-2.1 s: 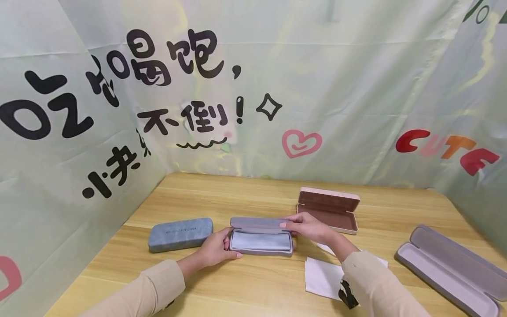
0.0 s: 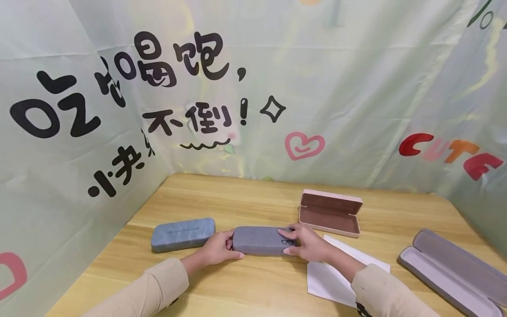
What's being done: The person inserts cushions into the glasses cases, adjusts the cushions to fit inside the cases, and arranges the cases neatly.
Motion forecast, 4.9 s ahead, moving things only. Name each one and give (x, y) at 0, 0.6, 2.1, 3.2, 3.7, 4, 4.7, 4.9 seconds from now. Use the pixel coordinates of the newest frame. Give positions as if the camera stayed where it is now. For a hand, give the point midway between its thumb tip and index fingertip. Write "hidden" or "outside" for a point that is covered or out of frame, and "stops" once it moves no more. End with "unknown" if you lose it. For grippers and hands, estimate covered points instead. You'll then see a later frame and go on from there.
purple-gray case with glasses logo: (264, 240) (264, 240) (251, 235) stops
wide white cloth cushion: (331, 283) (331, 283) (331, 283) (331, 283) (331, 283) (331, 283) (331, 283) (351, 284)
left hand: (246, 242) (248, 245) (230, 248) (252, 245) (277, 254) (287, 261) (311, 269) (315, 270)
right hand: (286, 241) (286, 242) (275, 236) (311, 240) (334, 254) (353, 267) (372, 283) (372, 283)

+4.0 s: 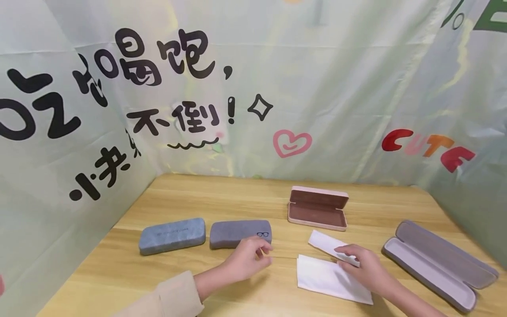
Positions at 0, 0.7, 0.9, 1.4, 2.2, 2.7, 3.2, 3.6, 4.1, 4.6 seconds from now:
wide white cloth cushion: (332, 278) (332, 278) (333, 275) (332, 274) (334, 273) (329, 269) (327, 249) (324, 238) (320, 221) (317, 211)
left hand: (277, 258) (300, 264) (304, 265) (311, 264) (313, 266) (307, 266) (307, 251) (307, 239) (306, 221) (302, 205)
right hand: (340, 260) (359, 274) (359, 275) (354, 273) (360, 279) (362, 277) unknown

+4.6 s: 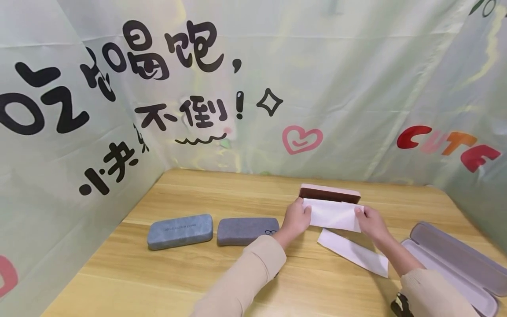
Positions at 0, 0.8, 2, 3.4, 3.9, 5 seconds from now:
pink glasses case: (329, 196) (329, 196) (330, 207) (334, 217) stops
left hand: (312, 204) (313, 207) (311, 218) (311, 215) (312, 217) (308, 221)
right hand: (365, 216) (362, 214) (364, 222) (361, 218) (361, 217) (359, 227)

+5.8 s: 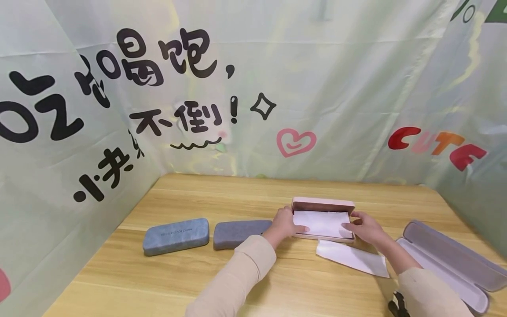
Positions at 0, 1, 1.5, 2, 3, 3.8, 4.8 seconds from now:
pink glasses case: (323, 219) (326, 220) (326, 220) (326, 220) (333, 223) stops
right hand: (353, 220) (359, 203) (359, 204) (352, 210) (363, 217) (362, 221) (360, 223)

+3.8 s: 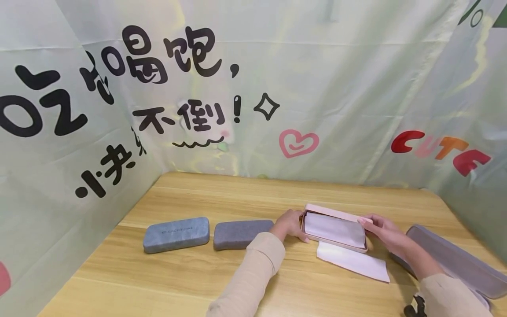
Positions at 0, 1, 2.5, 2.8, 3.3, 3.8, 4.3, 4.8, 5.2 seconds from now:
pink glasses case: (335, 227) (336, 229) (334, 229) (334, 229) (330, 228) (319, 225) (314, 222) stops
left hand: (311, 228) (310, 229) (309, 228) (309, 228) (307, 231) (297, 227) (292, 226) (295, 222) (294, 215)
right hand: (363, 223) (362, 226) (361, 235) (360, 237) (355, 233) (345, 228) (339, 225) (346, 223) (362, 229)

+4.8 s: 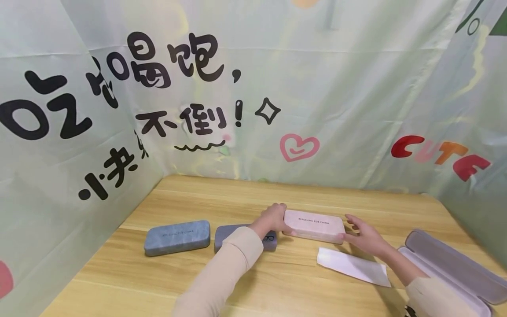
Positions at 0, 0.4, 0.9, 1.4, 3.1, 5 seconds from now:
narrow white cloth cushion: (354, 267) (354, 267) (354, 267) (351, 265) (353, 265) (384, 257)
left hand: (295, 225) (295, 219) (307, 228) (324, 253) (330, 258) (359, 246)
right hand: (347, 227) (363, 233) (368, 248) (374, 262) (381, 270) (408, 264)

